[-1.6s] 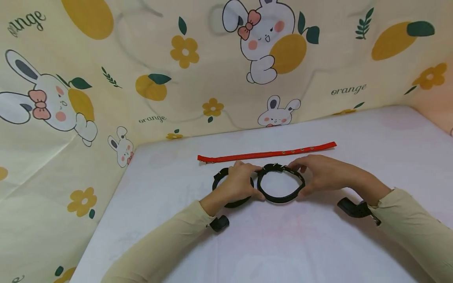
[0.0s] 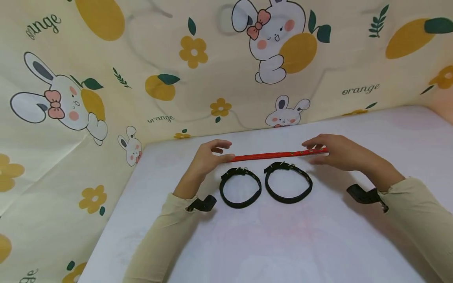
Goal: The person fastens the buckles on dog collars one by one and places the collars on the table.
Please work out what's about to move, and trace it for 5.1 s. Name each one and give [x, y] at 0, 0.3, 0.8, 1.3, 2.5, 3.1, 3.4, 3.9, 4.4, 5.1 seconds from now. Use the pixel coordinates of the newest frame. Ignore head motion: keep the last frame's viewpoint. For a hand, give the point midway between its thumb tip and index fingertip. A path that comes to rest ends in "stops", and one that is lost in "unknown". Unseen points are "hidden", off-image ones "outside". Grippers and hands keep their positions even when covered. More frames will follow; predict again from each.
left hand: [237, 150] [218, 150] [214, 156] [215, 160] [218, 141] [217, 131] [218, 130] [222, 130] [228, 132] [239, 138]
right hand: [309, 154] [322, 148] [338, 148] [338, 149] [331, 129] [334, 115] [331, 112] [324, 113] [314, 117] [288, 135]

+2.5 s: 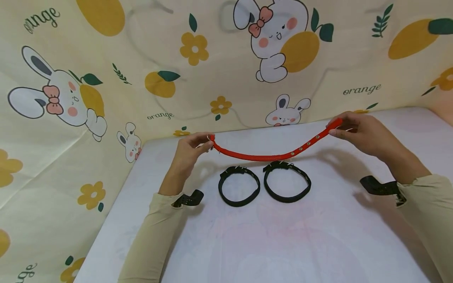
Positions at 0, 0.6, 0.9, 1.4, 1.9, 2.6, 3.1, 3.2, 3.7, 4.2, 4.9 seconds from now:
left hand: [217, 139] [217, 129] [218, 129] [222, 129] [228, 131] [240, 137] [245, 141] [247, 141] [255, 146] [257, 149] [257, 150]
right hand: [332, 130] [335, 115] [332, 112] [325, 113] [315, 118] [288, 135] [281, 138] [281, 140] [274, 151] [271, 154] [271, 154]

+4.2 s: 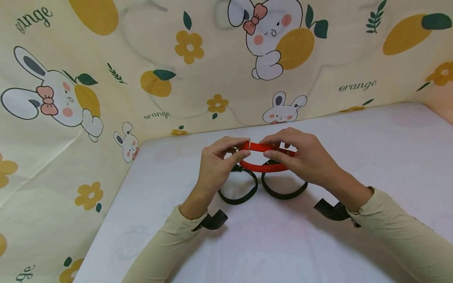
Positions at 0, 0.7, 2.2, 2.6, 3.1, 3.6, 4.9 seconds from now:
right hand: [268, 151] [267, 151] [277, 147] [275, 148] [271, 153] stops

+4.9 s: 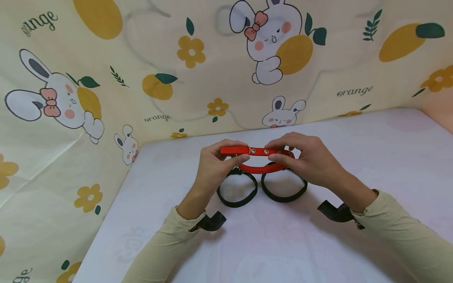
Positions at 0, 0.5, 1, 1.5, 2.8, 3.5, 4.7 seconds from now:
red dog collar: [265, 159] [264, 163] [263, 165] [264, 168] [260, 164] [265, 167] [261, 169]
left hand: [251, 151] [254, 152] [257, 156] [258, 156] [255, 153] [263, 159] [260, 158]
right hand: [272, 156] [271, 158] [269, 161] [264, 161] [271, 158] [266, 151] [271, 155]

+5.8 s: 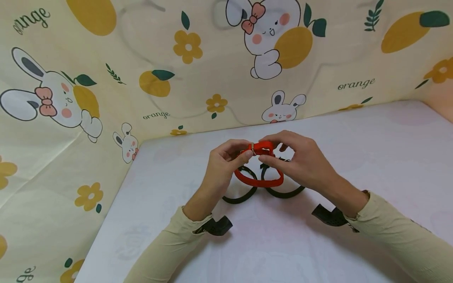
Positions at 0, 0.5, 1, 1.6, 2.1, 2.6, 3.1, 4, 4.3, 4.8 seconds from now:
red dog collar: [260, 165] [263, 164] [269, 160] [271, 159] [271, 164] [271, 161] [273, 158] [270, 161] stops
left hand: [256, 149] [252, 147] [247, 143] [245, 142] [252, 147] [246, 143] [249, 143] [250, 146] [244, 143] [249, 143]

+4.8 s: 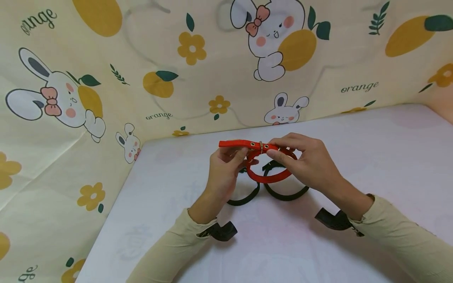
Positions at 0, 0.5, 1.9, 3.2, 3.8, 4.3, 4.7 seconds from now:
red dog collar: [271, 164] [264, 168] [264, 168] [263, 166] [261, 163] stops
left hand: [252, 145] [256, 146] [261, 150] [255, 149] [245, 142] [255, 148] [251, 145]

